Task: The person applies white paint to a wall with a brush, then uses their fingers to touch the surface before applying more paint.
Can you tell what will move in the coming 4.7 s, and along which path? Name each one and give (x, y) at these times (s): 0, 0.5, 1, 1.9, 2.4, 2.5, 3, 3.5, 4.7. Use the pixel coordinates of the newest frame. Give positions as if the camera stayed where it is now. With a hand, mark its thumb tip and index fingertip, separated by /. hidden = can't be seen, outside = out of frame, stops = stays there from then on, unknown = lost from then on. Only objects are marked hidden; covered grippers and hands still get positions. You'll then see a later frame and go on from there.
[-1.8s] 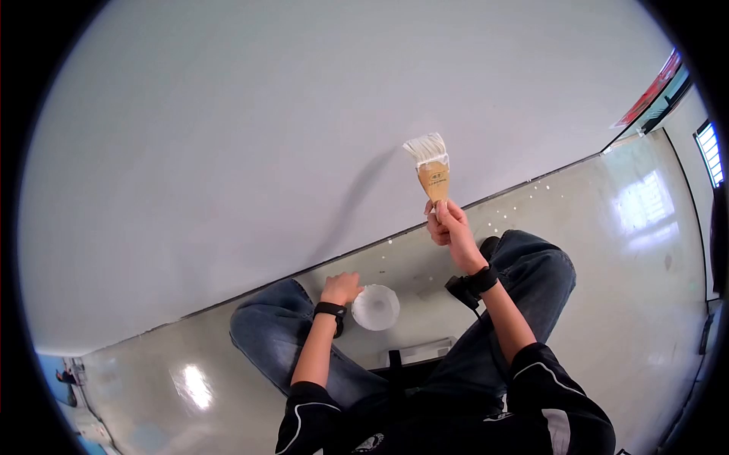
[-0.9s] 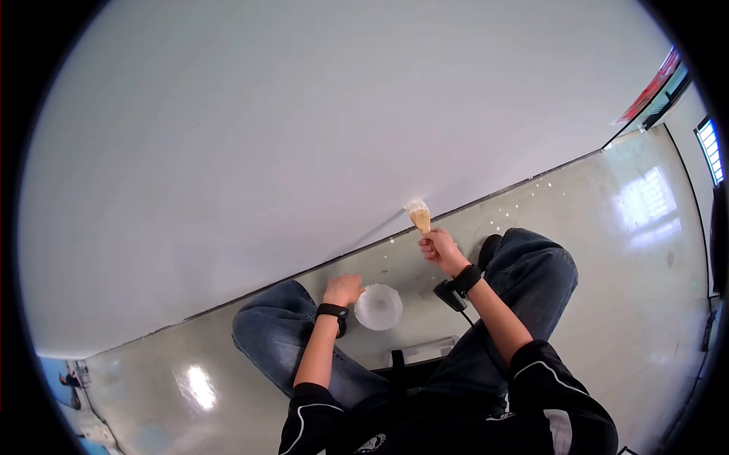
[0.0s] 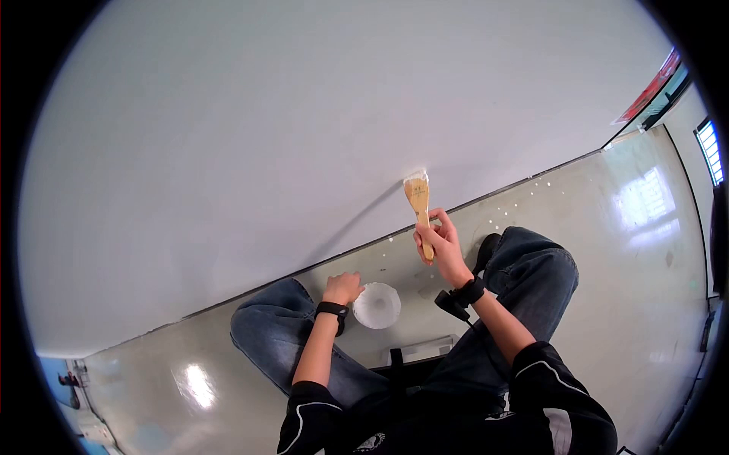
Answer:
wooden-handled paintbrush: (418, 197) (408, 187) (417, 183) (410, 210) (427, 172) (424, 175) (414, 231) (412, 212) (400, 220)
right hand: (421, 223)/(425, 221) (424, 219)/(421, 211) (422, 210)/(415, 217) (411, 230)/(412, 238) (433, 200)/(423, 216) (433, 200)/(425, 218) (419, 239)/(419, 248) (422, 224)/(426, 238) (407, 236)/(412, 253)

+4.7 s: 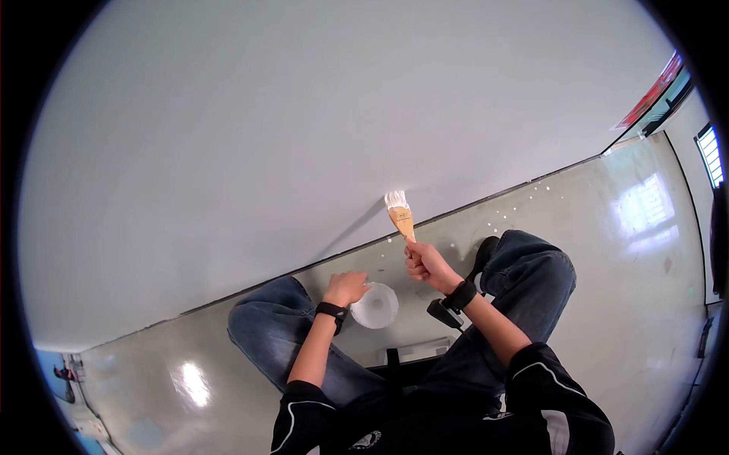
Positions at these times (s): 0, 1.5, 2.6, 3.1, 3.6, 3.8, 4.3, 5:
wooden-handled paintbrush: (402, 221) (364, 241) (343, 215) (368, 236) (346, 210) (323, 205) (339, 210) (352, 234)
left hand: (367, 286)/(361, 278) (367, 244)/(374, 247) (349, 225)/(364, 231) (375, 239)/(382, 247) (355, 223)/(370, 229) (335, 216)/(348, 219) (345, 219)/(356, 222) (358, 234)/(363, 238)
right hand: (409, 236)/(413, 253) (414, 229)/(416, 238) (415, 217)/(416, 225) (427, 221)/(427, 228) (426, 218)/(427, 227) (425, 218)/(425, 227) (417, 217)/(419, 225) (418, 220)/(419, 226)

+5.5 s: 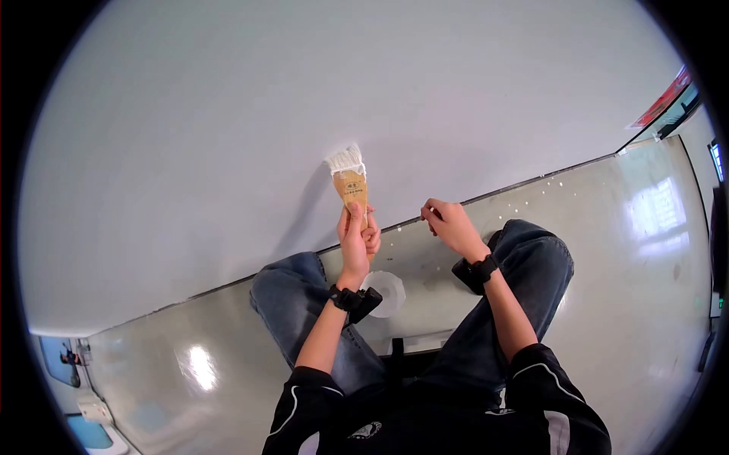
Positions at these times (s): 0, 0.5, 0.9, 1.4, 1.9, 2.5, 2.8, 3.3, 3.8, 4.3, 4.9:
wooden-handled paintbrush: (352, 189) (376, 218) (359, 220) (342, 197) (373, 229) (375, 197) (353, 193) (371, 227) (363, 218) (345, 194) (367, 212)
left hand: (351, 198)/(370, 207) (378, 220)/(387, 229) (369, 221)/(374, 227) (349, 206)/(365, 209) (367, 225)/(381, 233) (372, 205)/(387, 213) (351, 202)/(369, 206) (371, 222)/(385, 232) (368, 217)/(382, 226) (348, 201)/(363, 206) (369, 213)/(382, 224)
right hand: (427, 208)/(426, 214) (426, 206)/(426, 211) (426, 205)/(428, 212) (423, 212)/(424, 216) (419, 218)/(420, 221) (420, 220)/(422, 222) (417, 222)/(420, 225) (415, 227)/(419, 230) (412, 228)/(418, 232) (416, 229)/(420, 232) (412, 223)/(417, 226)

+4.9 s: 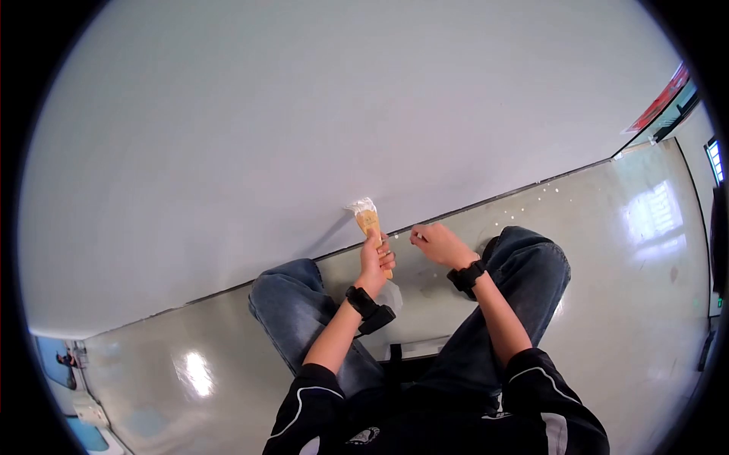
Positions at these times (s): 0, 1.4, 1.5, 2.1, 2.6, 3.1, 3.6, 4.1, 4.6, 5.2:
wooden-handled paintbrush: (369, 223) (363, 216) (365, 217) (371, 220) (383, 216) (374, 213) (351, 211) (393, 226) (411, 182) (414, 222)
left hand: (371, 225)/(384, 235) (367, 221)/(381, 232) (368, 222)/(382, 232) (377, 224)/(389, 234) (384, 224)/(394, 232) (376, 222)/(388, 226) (351, 217)/(367, 220) (396, 232)/(410, 228) (359, 219)/(340, 196) (337, 216)/(306, 193)
right hand: (414, 235)/(419, 238) (418, 239)/(423, 241) (419, 239)/(423, 241) (417, 244)/(421, 242) (417, 247)/(422, 247) (419, 246)/(422, 246) (417, 247)/(420, 246) (405, 243)/(411, 250) (424, 204)/(416, 217) (424, 229)/(425, 244)

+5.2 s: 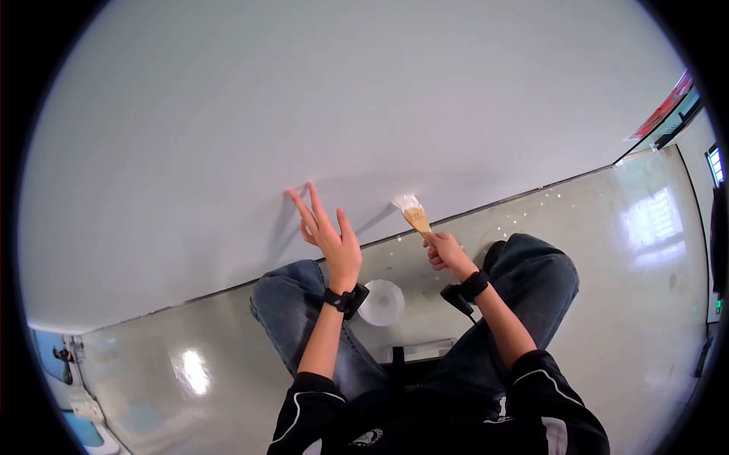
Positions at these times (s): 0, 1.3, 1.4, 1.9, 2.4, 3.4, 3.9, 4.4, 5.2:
wooden-handled paintbrush: (417, 220) (431, 224) (435, 223) (437, 190) (433, 178) (440, 178) (426, 192) (426, 208) (418, 210)
right hand: (428, 227)/(428, 242) (439, 228)/(438, 241) (440, 231)/(439, 242) (448, 209)/(446, 229) (446, 197)/(443, 219) (451, 202)/(442, 222) (440, 207)/(441, 229) (429, 224)/(435, 238) (428, 222)/(433, 242)

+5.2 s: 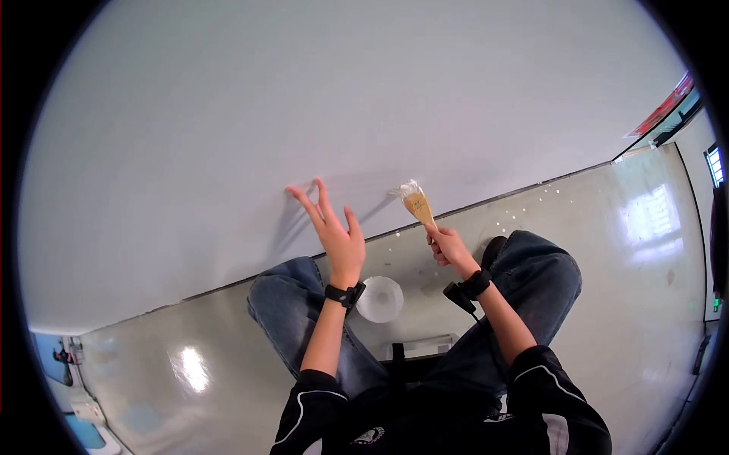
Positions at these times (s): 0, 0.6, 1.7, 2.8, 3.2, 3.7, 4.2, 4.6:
wooden-handled paintbrush: (418, 207) (414, 208) (425, 218) (430, 191) (427, 206) (431, 180) (424, 193) (420, 210)
right hand: (429, 219)/(433, 239) (427, 222)/(428, 242) (427, 229)/(428, 239) (439, 206)/(437, 228) (435, 215)/(437, 233) (444, 196)/(442, 224) (432, 204)/(433, 228) (423, 220)/(431, 232)

